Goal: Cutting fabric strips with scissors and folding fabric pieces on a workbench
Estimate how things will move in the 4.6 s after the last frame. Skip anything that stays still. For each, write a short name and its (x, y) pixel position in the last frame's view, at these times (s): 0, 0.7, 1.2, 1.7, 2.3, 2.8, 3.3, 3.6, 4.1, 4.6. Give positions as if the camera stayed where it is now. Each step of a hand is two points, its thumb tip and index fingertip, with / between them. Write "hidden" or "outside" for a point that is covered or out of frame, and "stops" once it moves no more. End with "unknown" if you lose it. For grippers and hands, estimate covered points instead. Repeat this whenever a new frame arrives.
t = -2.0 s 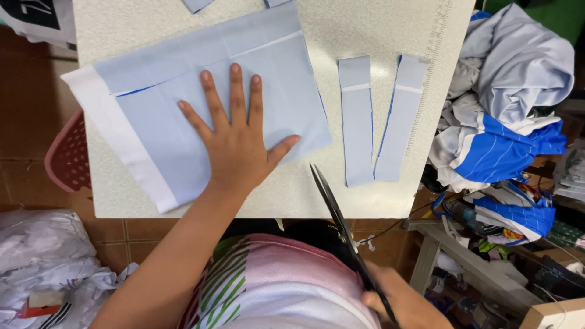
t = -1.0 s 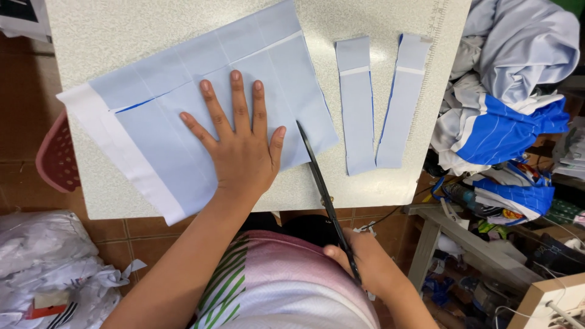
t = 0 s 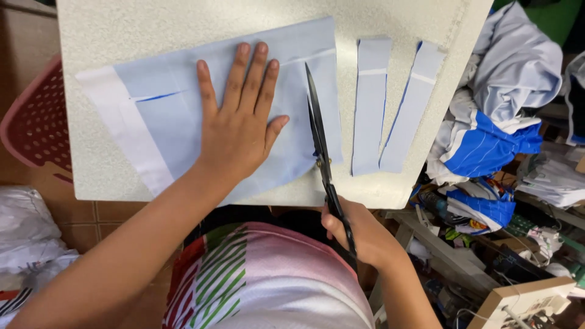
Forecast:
large black tailor's scissors: (323, 162) (318, 131) (329, 248) (306, 223) (311, 206) (295, 203) (298, 204) (284, 184) (281, 178) (263, 140)
light blue fabric panel with white edge: (218, 114) (213, 113) (185, 101) (183, 97) (182, 95) (184, 100) (185, 100) (185, 101) (185, 105) (180, 107)
left hand: (291, 115)/(277, 63) (289, 116)/(273, 60) (255, 144)/(234, 80) (245, 153)/(223, 87) (250, 155)/(219, 89) (247, 163)/(221, 95) (255, 173)/(222, 93) (255, 176)/(224, 99) (253, 177)/(222, 100) (250, 178)/(223, 100)
right hand: (324, 218)/(327, 228) (312, 183)/(328, 203) (330, 297)/(322, 280) (308, 274)/(313, 270) (303, 261)/(312, 259) (294, 265)/(295, 246) (291, 252)/(308, 260) (278, 248)/(287, 241) (269, 227)/(291, 246) (251, 195)/(279, 219)

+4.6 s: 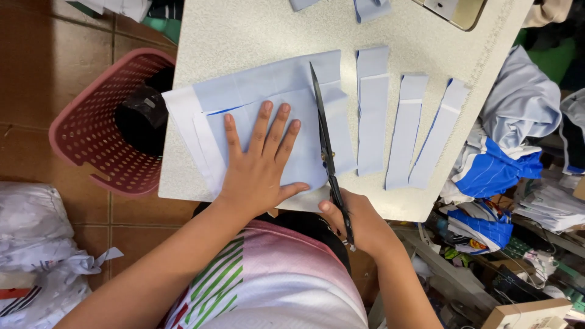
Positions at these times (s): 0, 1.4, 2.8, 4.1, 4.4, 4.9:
large black tailor's scissors: (327, 155) (318, 247) (300, 201) (357, 257) (362, 267) (369, 204)
light blue fabric panel with white edge: (261, 123) (246, 153) (240, 148) (245, 145) (247, 152) (248, 152)
left hand: (310, 188)/(300, 120) (276, 205)/(258, 140) (275, 200)/(255, 134) (278, 154)/(273, 142) (284, 102)/(300, 55) (244, 157)/(256, 165)
right hand: (319, 202)/(335, 224) (327, 288)/(332, 283) (307, 244)/(315, 254) (399, 283)/(382, 320) (401, 295)/(379, 328) (418, 236)/(370, 264)

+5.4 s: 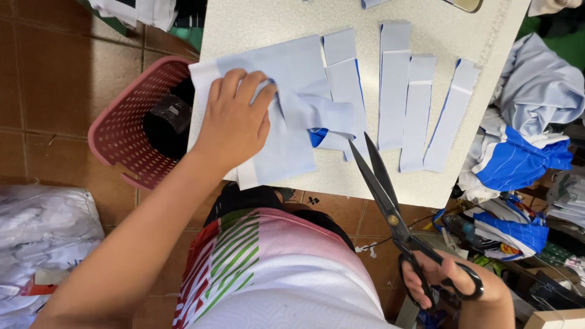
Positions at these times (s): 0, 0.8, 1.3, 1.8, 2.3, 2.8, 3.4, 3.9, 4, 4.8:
large black tailor's scissors: (394, 221) (366, 208) (380, 204) (383, 141) (384, 66) (450, 56) (455, 45) stops
light blue fabric panel with white edge: (263, 111) (271, 108) (261, 117) (254, 108) (261, 97) (261, 105) (264, 96) (266, 101) (267, 99) (272, 95)
light blue fabric strip: (346, 87) (346, 87) (346, 87) (346, 87) (346, 87) (346, 87) (398, 92) (408, 96) stops
left hand: (263, 110)/(272, 91) (285, 98)/(280, 85) (270, 94)/(271, 89) (273, 82)/(280, 64) (283, 119)/(293, 98) (282, 104)/(294, 71) (283, 96)/(288, 55) (277, 86)/(279, 68) (276, 86)/(282, 68) (279, 69)/(283, 58)
right hand: (445, 252)/(419, 283) (380, 246)/(405, 269) (390, 248)/(421, 278) (379, 187)/(388, 221) (374, 123)/(388, 140) (418, 101)/(436, 109) (379, 109)/(379, 98) (324, 71)/(329, 65) (327, 67)/(331, 61) (330, 64)/(333, 65)

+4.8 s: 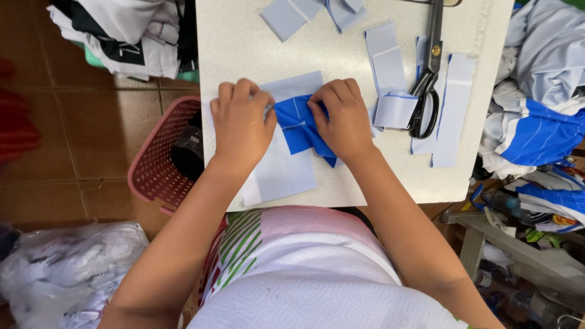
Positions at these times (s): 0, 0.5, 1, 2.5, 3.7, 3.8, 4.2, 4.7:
light blue fabric panel with white edge: (266, 137) (266, 135) (263, 136) (261, 144) (261, 143) (261, 144) (265, 147) (269, 155)
left hand: (267, 113)/(269, 103) (280, 130)/(282, 132) (270, 133)/(287, 114) (266, 144)/(281, 115) (296, 157)/(294, 117) (297, 159)/(295, 117) (299, 162)/(297, 118) (305, 172)/(301, 129)
right hand: (312, 99)/(315, 100) (302, 137)/(312, 119) (328, 138)/(338, 121) (298, 110)/(300, 107) (298, 104)/(308, 98) (297, 102)/(307, 95) (368, 161)/(361, 150) (420, 108)/(430, 101)

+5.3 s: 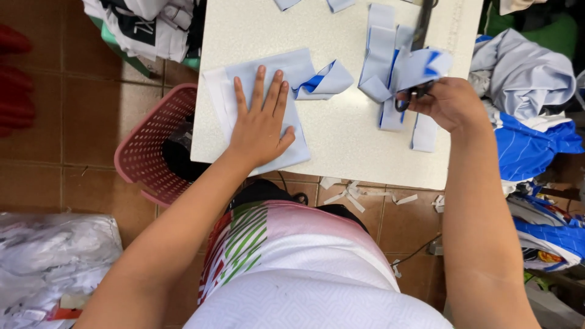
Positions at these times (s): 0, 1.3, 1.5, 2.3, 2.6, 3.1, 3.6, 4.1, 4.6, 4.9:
large black tailor's scissors: (420, 38) (319, 151) (304, 132) (300, 131) (293, 109) (328, 96) (317, 154) (327, 173) (303, 162) (306, 165)
light blue fabric panel with white edge: (260, 110) (257, 106) (254, 104) (252, 100) (250, 97) (255, 99) (257, 88) stops
light blue fabric strip: (420, 69) (394, 87) stops
light blue strip with bright blue underside: (324, 81) (324, 81) (324, 81) (324, 81) (324, 81) (349, 67) stops
left hand: (294, 126)/(286, 80) (283, 121)/(279, 78) (281, 120)/(278, 77) (279, 117)/(277, 74) (279, 114)/(276, 72) (283, 108)/(279, 63) (277, 112)/(256, 70) (274, 130)/(248, 73) (274, 128)/(249, 73) (275, 134)/(268, 80)
right hand: (420, 83)/(417, 84) (338, 192)/(334, 217) (303, 173)/(312, 193) (296, 170)/(311, 199) (288, 146)/(304, 179) (321, 137)/(331, 166) (319, 197)/(339, 215) (343, 217)/(348, 232) (306, 208)/(321, 219) (308, 209)/(327, 225)

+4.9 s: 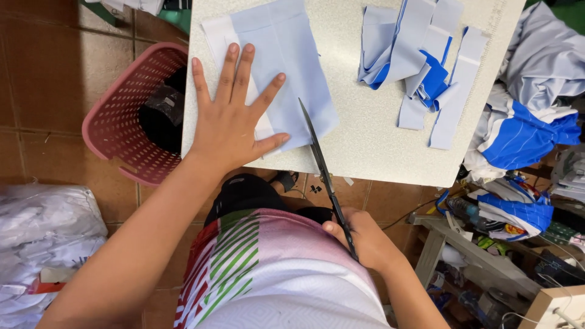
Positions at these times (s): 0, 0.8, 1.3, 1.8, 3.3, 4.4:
large black tailor's scissors: (324, 174) (311, 140) (303, 114) (298, 92) (318, 188) (284, 145)
light blue fabric panel with white edge: (269, 76) (262, 72) (263, 70) (254, 69) (255, 93) (243, 86)
left hand: (291, 136)/(288, 71) (288, 130)/(259, 55) (286, 127)/(257, 53) (287, 127)/(257, 52) (278, 147)/(237, 77) (272, 141)/(234, 72)
right hand: (324, 221)/(342, 235) (302, 185)/(315, 201) (299, 160)/(321, 192) (291, 142)/(315, 166) (321, 235)/(353, 246) (284, 192)/(311, 208)

